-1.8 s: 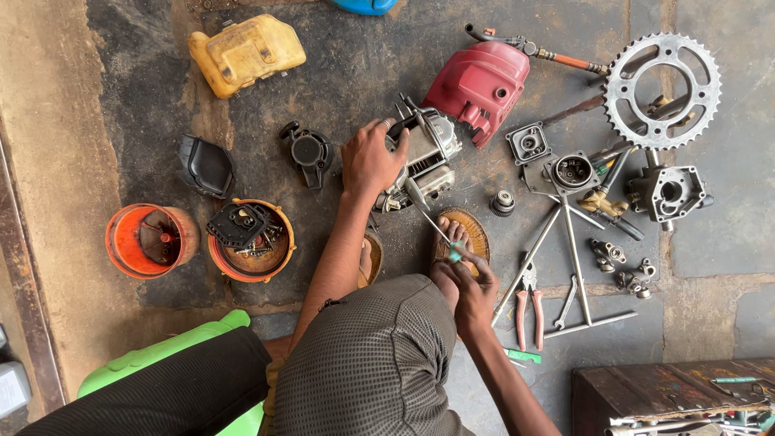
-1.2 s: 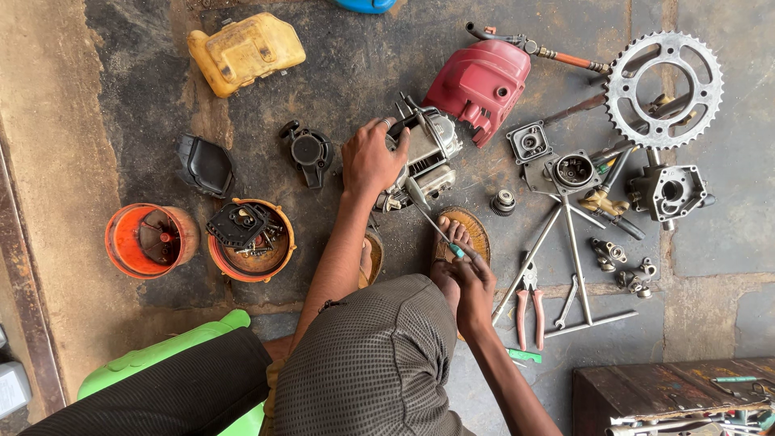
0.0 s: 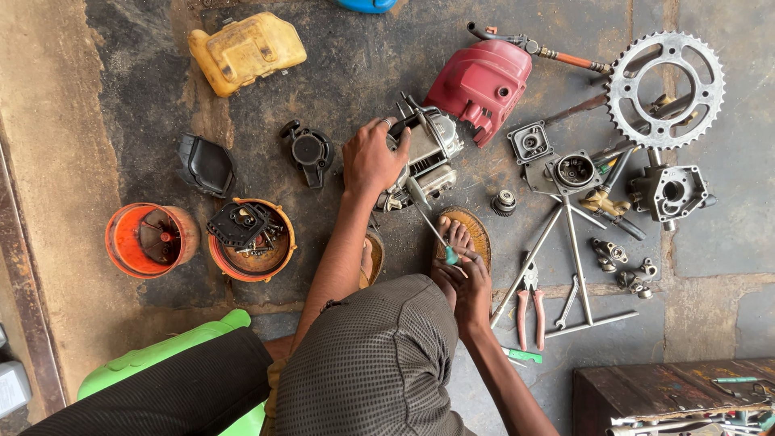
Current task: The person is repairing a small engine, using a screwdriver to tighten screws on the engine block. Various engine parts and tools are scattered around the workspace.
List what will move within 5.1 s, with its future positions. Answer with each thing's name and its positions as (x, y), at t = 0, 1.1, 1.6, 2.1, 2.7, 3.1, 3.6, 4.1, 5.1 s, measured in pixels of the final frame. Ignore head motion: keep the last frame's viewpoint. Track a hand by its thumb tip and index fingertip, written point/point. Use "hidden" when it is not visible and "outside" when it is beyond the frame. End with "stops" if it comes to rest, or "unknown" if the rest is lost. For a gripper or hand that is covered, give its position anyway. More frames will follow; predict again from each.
teal T-handle screwdriver: (442, 240) (443, 240) (439, 244) (439, 242) (428, 244) (425, 243) (425, 245) (328, 239) (318, 233)
left hand: (406, 131)/(390, 124) (407, 130)/(390, 121) (407, 130)/(391, 122) (408, 129)/(391, 120) (409, 129)/(393, 121) (408, 129)/(393, 122) (405, 117)/(389, 111) (420, 121)/(407, 114) (421, 119)/(407, 110)
right hand: (463, 263)/(457, 252) (449, 266)/(456, 247) (446, 265)/(450, 251) (455, 261)/(447, 249) (437, 263)/(440, 252) (421, 263)/(420, 246) (425, 265)/(422, 246) (320, 230)/(304, 215) (321, 234)/(313, 224)

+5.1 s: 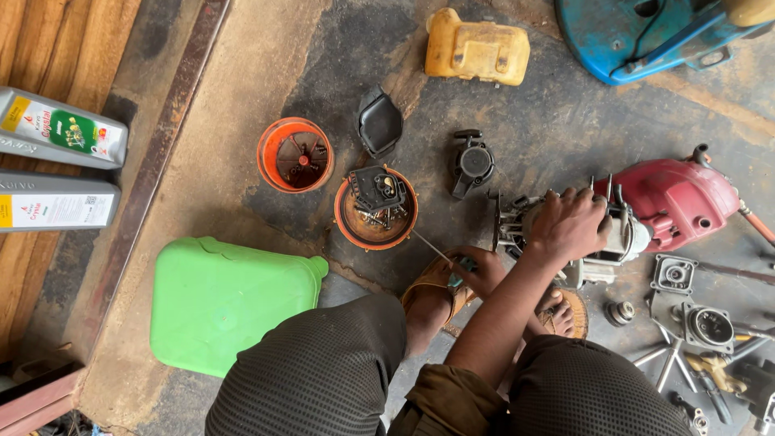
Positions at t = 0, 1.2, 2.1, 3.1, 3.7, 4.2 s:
teal T-handle screwdriver: (447, 260) (596, 358) (603, 353) (616, 349) (592, 347) (609, 350)
left hand: (608, 222)/(591, 206) (596, 229)/(578, 215) (599, 230)/(579, 214) (609, 255)/(579, 212) (619, 265)/(589, 213) (619, 258)/(584, 214)
right hand: (450, 263)/(446, 250) (597, 371)/(598, 360) (599, 355)/(602, 347) (613, 358)/(597, 348) (588, 346)/(585, 338) (591, 377)/(626, 346)

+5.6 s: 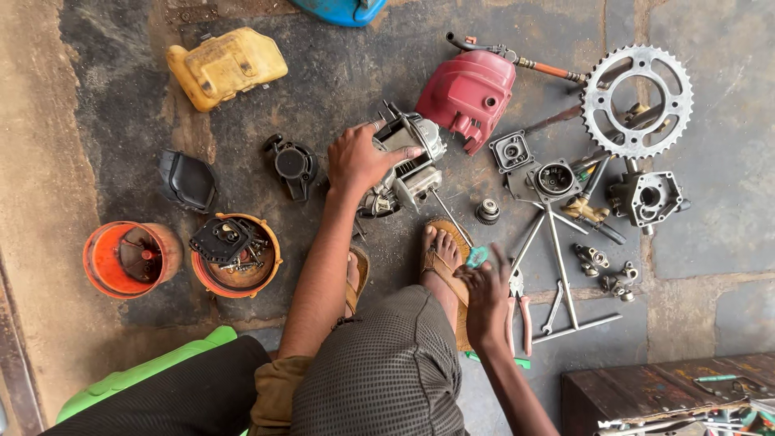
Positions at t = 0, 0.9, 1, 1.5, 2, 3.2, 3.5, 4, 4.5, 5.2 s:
right hand: (482, 267)/(486, 245) (478, 266)/(482, 252) (480, 263)/(474, 254) (472, 266)/(482, 248) (483, 268)/(492, 252) (483, 276)/(492, 259) (467, 270)/(462, 260) (477, 264)/(489, 254) (484, 279)/(483, 274) (467, 266)/(469, 247)

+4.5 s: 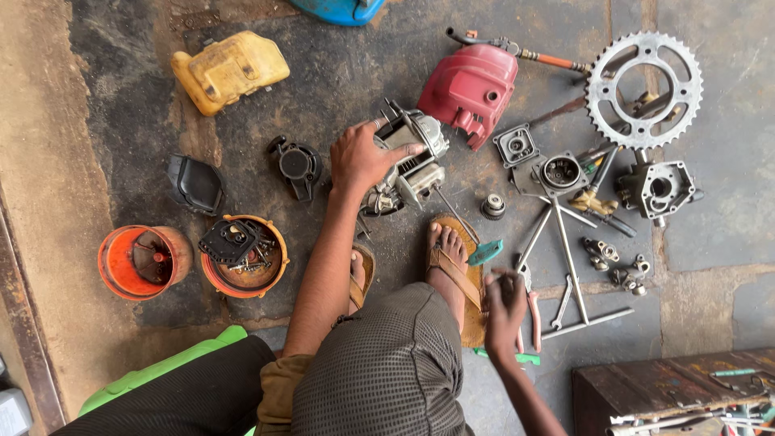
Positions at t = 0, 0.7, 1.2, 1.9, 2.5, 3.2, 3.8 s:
right hand: (489, 277)/(488, 272) (473, 264)/(474, 244) (475, 264)/(478, 242) (477, 263)/(477, 244) (478, 263)/(484, 238) (472, 263)/(482, 245) (468, 264)/(484, 243)

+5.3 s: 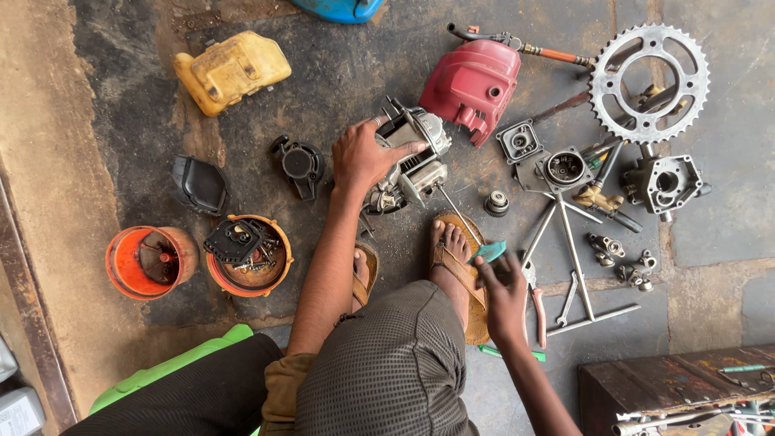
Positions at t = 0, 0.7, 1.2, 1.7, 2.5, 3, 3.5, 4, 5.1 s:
teal T-handle screwdriver: (472, 233) (473, 232) (479, 228) (470, 236) (473, 231) (486, 241) (483, 225) (481, 222) (465, 222)
right hand: (482, 263)/(488, 248) (489, 267)/(492, 244) (493, 262)/(501, 249) (502, 251)/(486, 262) (511, 252)/(491, 258) (494, 250)/(482, 238) (490, 232)/(480, 219) (490, 226)/(481, 215) (467, 231)/(459, 215)

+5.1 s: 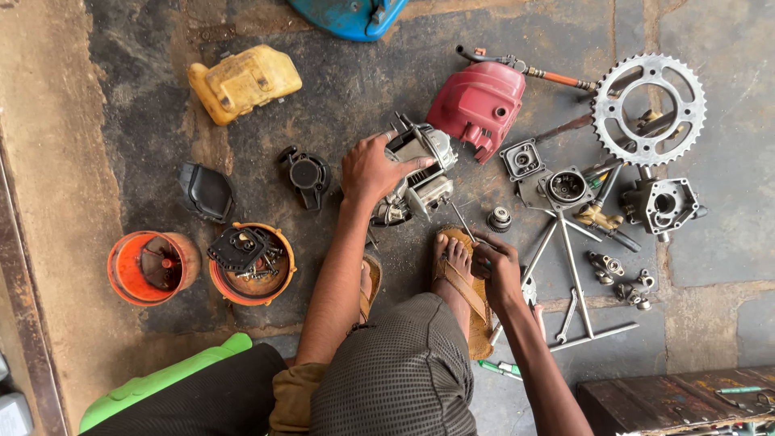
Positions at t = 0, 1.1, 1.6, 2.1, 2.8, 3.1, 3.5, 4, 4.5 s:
right hand: (474, 247)/(466, 231) (478, 236)/(464, 230) (470, 233)/(462, 233) (470, 230)/(463, 230) (468, 233)/(467, 225) (458, 252)/(467, 222) (479, 255)/(487, 219) (481, 264)/(465, 259) (486, 269)/(504, 248)

